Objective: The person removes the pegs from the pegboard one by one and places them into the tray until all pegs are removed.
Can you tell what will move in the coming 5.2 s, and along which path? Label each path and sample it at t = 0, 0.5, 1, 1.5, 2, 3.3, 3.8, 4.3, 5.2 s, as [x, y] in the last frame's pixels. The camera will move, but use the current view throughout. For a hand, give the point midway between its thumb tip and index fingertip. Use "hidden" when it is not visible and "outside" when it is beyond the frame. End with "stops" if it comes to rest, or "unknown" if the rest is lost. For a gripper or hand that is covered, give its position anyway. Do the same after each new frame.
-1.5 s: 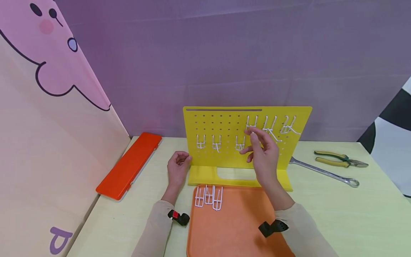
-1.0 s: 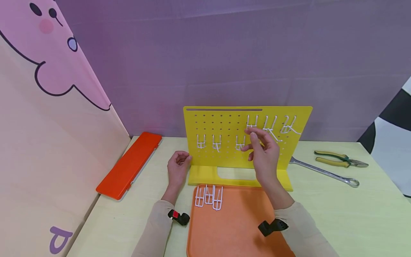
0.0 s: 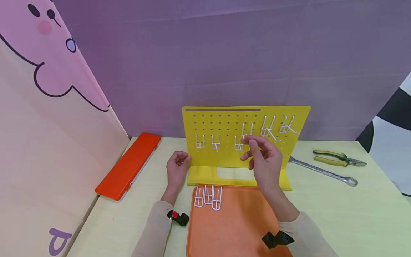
white wire peg hook: [247, 133] [245, 148] [241, 162] [235, 176] [232, 188] [227, 197] stops
right hand: [254, 139] [254, 149] [248, 161] [242, 172] [237, 178] [231, 186] [231, 187] [232, 186] [259, 155]

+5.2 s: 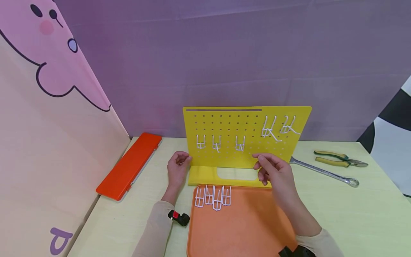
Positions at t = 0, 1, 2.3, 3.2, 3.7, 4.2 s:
white wire peg hook: [268, 128] [269, 128] [269, 128] [270, 127] [272, 128] [262, 145]
right hand: [260, 155] [279, 137] [277, 139] [277, 139] [279, 140] [275, 149]

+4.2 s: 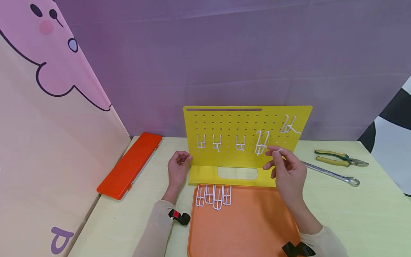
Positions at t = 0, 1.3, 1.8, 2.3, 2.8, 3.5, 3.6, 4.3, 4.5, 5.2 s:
white wire peg hook: [262, 144] [245, 184] [241, 195] [239, 199] stops
right hand: [275, 149] [252, 175] [248, 183] [245, 188] [244, 188] [243, 188] [244, 188] [252, 173] [259, 164] [288, 140]

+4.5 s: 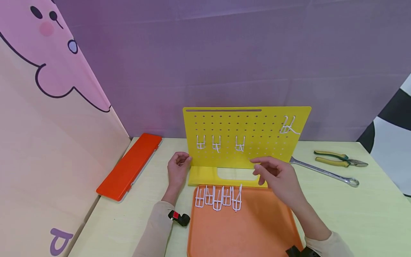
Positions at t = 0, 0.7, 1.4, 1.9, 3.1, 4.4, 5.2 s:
right hand: [259, 164] [288, 141] [305, 131] [300, 131] [296, 131] [299, 131] [294, 138]

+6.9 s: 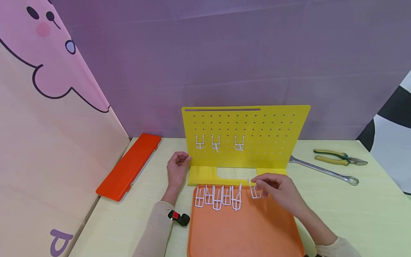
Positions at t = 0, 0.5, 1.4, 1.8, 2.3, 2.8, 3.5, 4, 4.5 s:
white wire peg hook: [255, 188] [251, 194] [246, 197] stops
right hand: [260, 180] [257, 186] [251, 190] [250, 191] [250, 191] [252, 188] [253, 169] [252, 154] [247, 149]

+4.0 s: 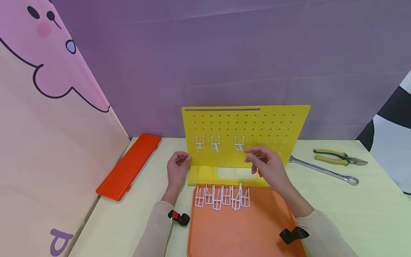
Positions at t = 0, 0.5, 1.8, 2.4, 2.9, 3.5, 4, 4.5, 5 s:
white wire peg hook: [240, 144] [240, 144] [239, 144] [241, 148] [246, 160] [252, 180] [257, 191] [256, 197] [255, 198]
right hand: [252, 154] [247, 149] [246, 150] [252, 150] [257, 156] [260, 170] [264, 179] [262, 185] [260, 188]

